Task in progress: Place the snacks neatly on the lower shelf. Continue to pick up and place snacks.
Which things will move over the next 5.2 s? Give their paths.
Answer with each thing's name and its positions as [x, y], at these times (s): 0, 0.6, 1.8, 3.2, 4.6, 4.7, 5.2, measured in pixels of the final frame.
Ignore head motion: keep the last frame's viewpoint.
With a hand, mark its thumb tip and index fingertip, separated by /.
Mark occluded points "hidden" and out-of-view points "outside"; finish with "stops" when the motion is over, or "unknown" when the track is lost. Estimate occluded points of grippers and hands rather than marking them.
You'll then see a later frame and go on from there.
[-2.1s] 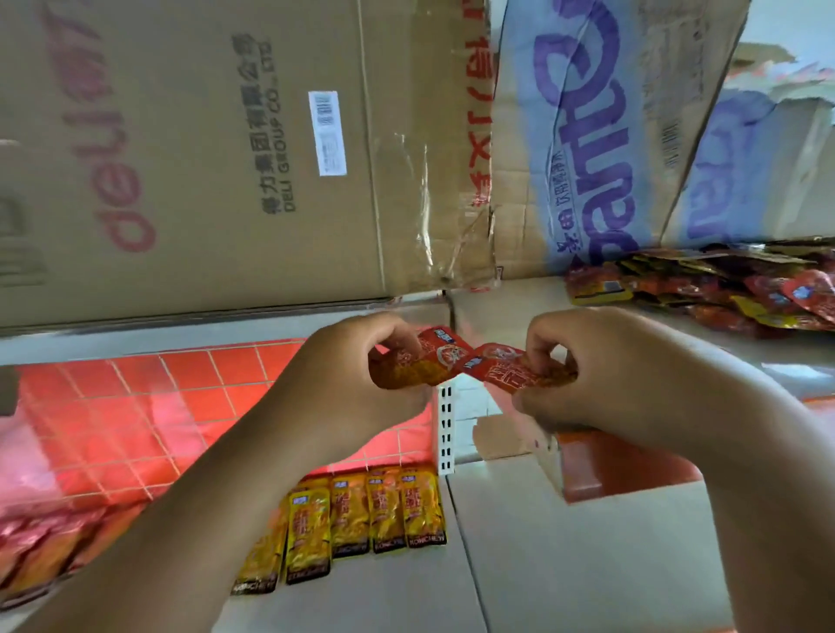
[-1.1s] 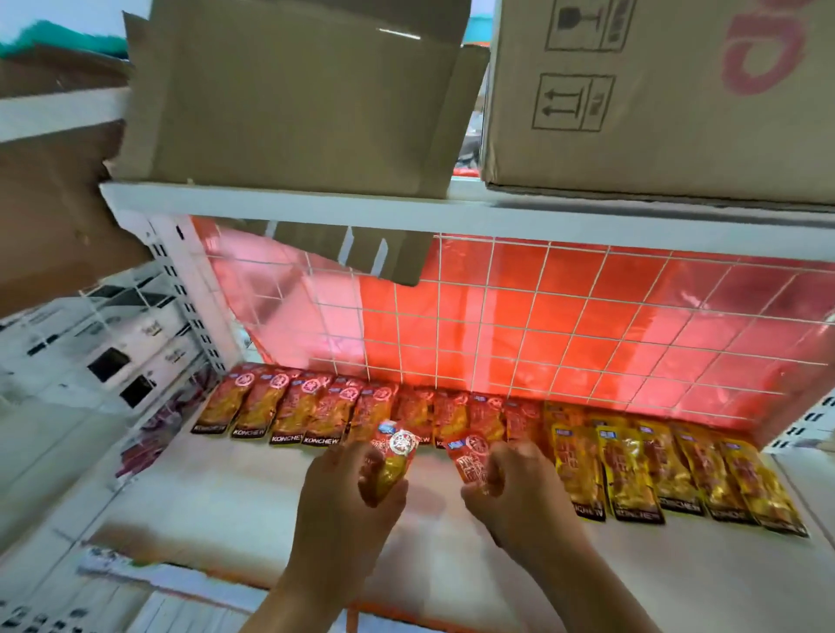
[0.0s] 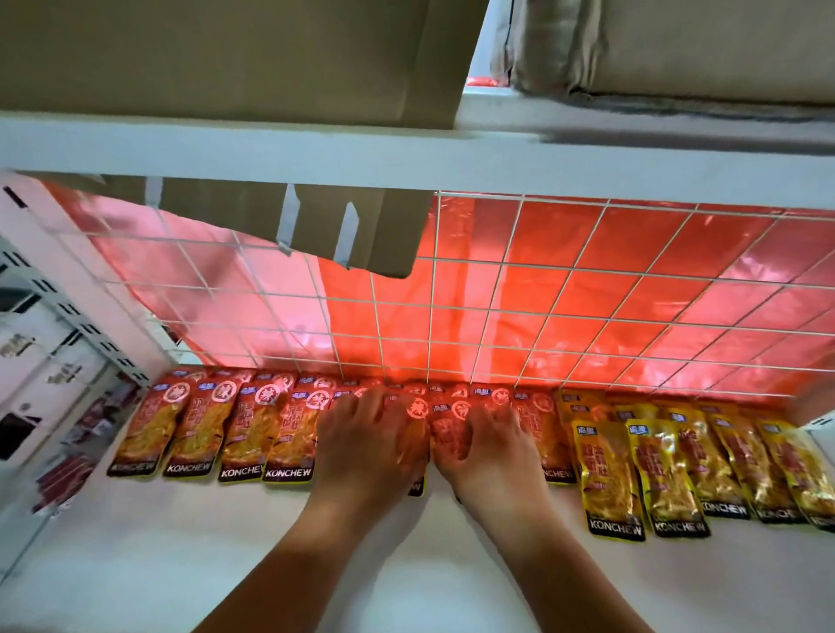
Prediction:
left hand: [415, 424]/[404, 406] [418, 460]/[410, 422] [419, 450]/[412, 408] unknown
right hand: [435, 436]/[462, 424] [424, 450]/[443, 409] [440, 441]/[447, 388] unknown

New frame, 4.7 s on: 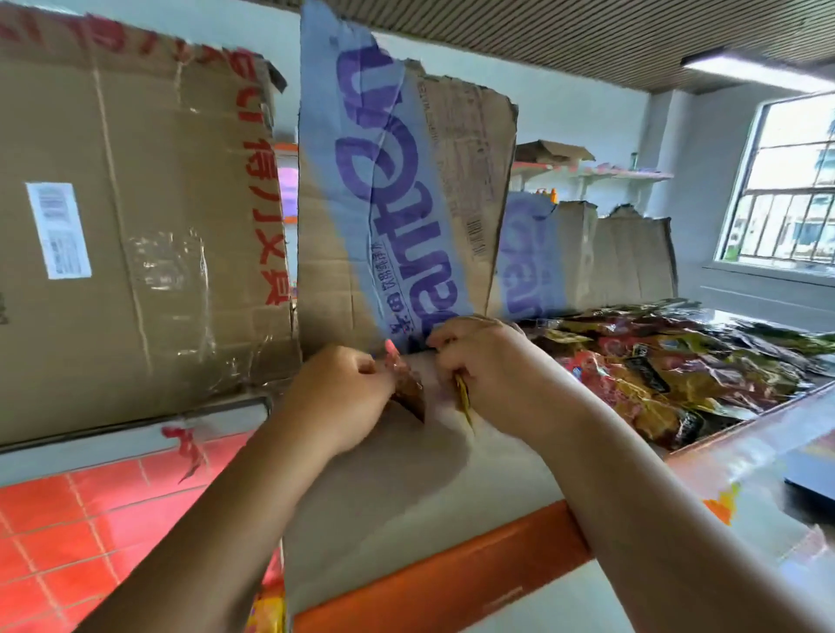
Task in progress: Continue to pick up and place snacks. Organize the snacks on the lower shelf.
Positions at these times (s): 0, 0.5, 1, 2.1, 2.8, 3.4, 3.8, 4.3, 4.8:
red snack packet: [404, 382] [387, 440] [371, 430] [81, 541] outside outside outside outside outside
red snack packet: [462, 392] [470, 456] [451, 429] [157, 579] outside outside outside outside outside
left hand: [402, 362]/[377, 403] [409, 420]/[360, 430] [405, 450]/[366, 437] [85, 593]/[89, 546] outside outside outside outside outside
right hand: [463, 388]/[448, 395] [411, 435]/[443, 416] [426, 437]/[446, 415] [196, 580]/[218, 544] outside outside outside outside outside

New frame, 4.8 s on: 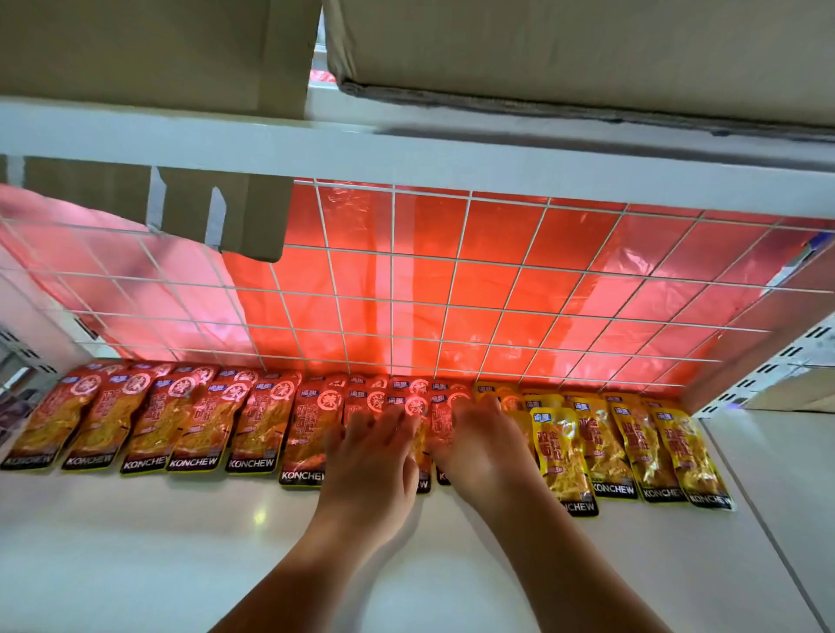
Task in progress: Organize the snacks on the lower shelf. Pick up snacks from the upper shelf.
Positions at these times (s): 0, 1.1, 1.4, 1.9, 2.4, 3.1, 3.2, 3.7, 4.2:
red snack packet: [446, 428] [449, 438] [449, 439] [464, 451] stops
left hand: [407, 456]/[412, 419] [415, 451]/[414, 417] [418, 450]/[416, 413] [483, 399]/[483, 347] outside outside outside outside outside
right hand: [430, 441]/[452, 420] [441, 472]/[442, 400] [438, 474]/[441, 402] [493, 397]/[484, 353] outside outside outside outside outside

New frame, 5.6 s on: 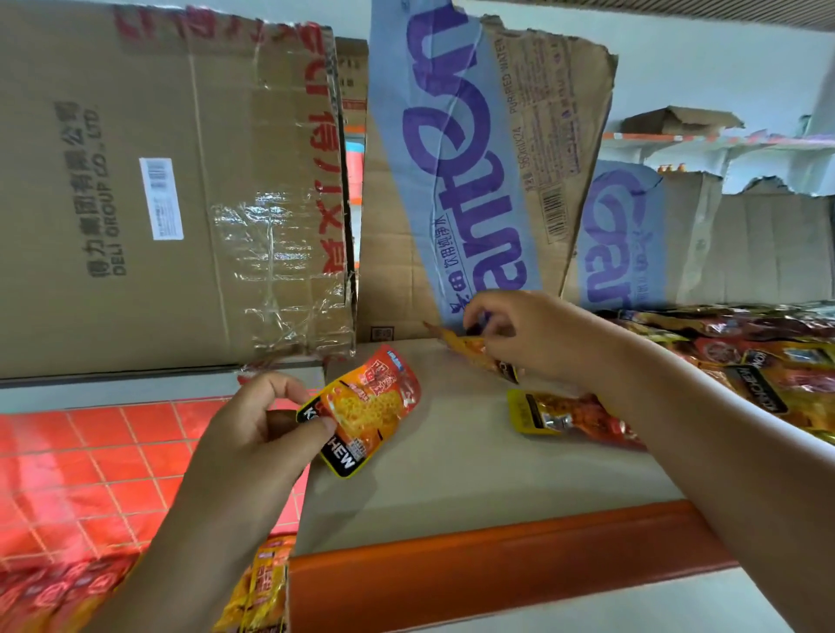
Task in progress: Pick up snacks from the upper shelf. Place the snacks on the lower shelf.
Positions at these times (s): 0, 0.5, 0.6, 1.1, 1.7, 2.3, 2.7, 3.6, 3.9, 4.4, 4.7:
red snack packet: [361, 410] [377, 415] [389, 404] [348, 410] [24, 477] outside outside outside outside outside outside
red snack packet: [472, 351] [490, 395] [478, 393] [436, 399] outside outside outside outside outside outside outside
left hand: [324, 422]/[313, 416] [405, 410]/[373, 391] [426, 424]/[387, 394] [362, 433]/[342, 400] [34, 520]/[39, 466] outside outside outside outside outside outside
right hand: [482, 341]/[464, 333] [467, 382]/[502, 370] [463, 417]/[486, 382] [469, 425]/[474, 387] [140, 510]/[180, 468] outside outside outside outside outside outside

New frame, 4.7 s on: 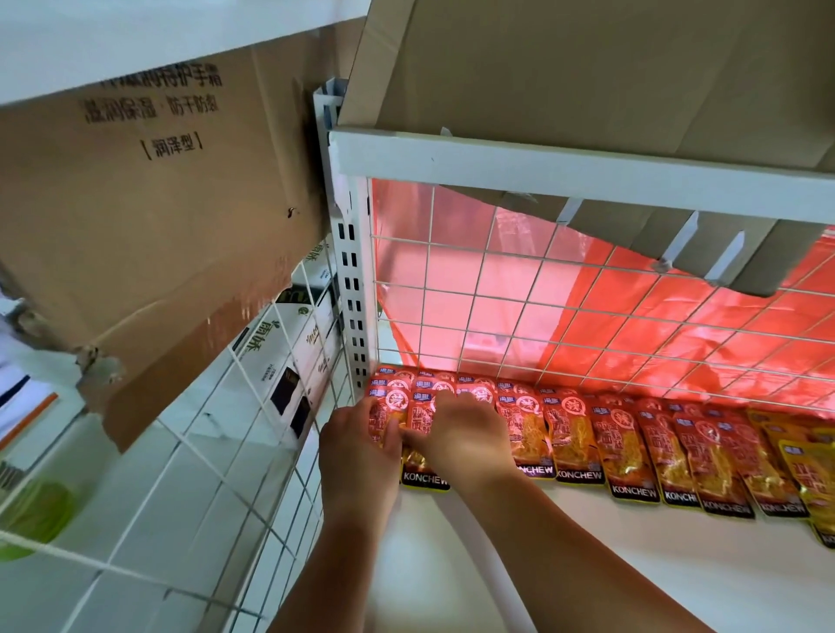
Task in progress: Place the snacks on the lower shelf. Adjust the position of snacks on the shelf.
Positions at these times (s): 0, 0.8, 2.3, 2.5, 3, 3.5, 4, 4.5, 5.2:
red snack packet: [423, 437] [427, 440] [471, 445] stops
right hand: [396, 426]/[441, 408] [418, 419]/[447, 400] unknown

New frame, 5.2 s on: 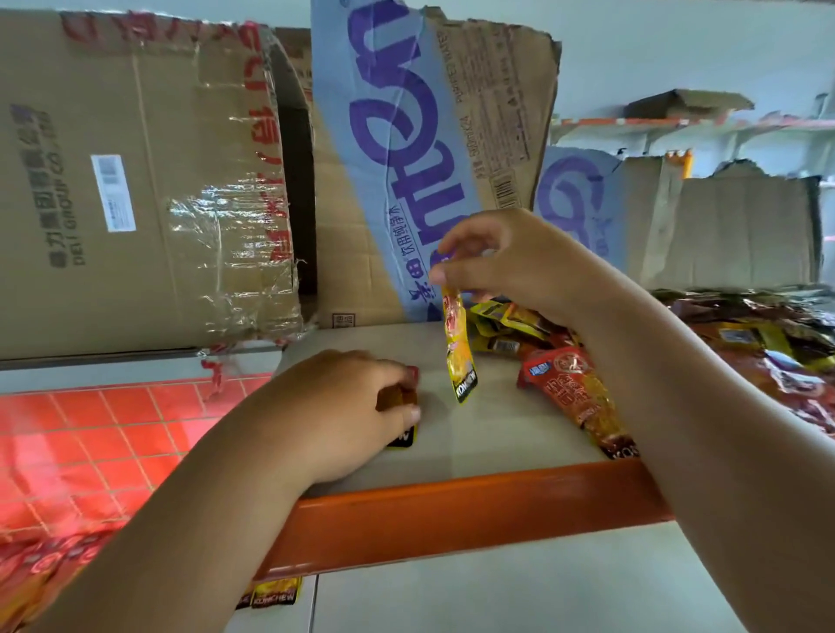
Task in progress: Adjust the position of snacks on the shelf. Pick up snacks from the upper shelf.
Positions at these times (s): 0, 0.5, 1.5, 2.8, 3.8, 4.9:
red snack packet: [402, 407] [386, 386] [219, 405] outside outside outside
yellow snack packet: [457, 345] [468, 381] [299, 424] [139, 588] [139, 582] [62, 586]
left hand: [425, 405]/[424, 370] [419, 401]/[389, 383] [231, 431]/[225, 395] outside outside outside
right hand: [422, 270]/[436, 260] [425, 376]/[477, 355] [305, 431]/[310, 402] [159, 612]/[195, 581] [168, 585]/[197, 571] outside

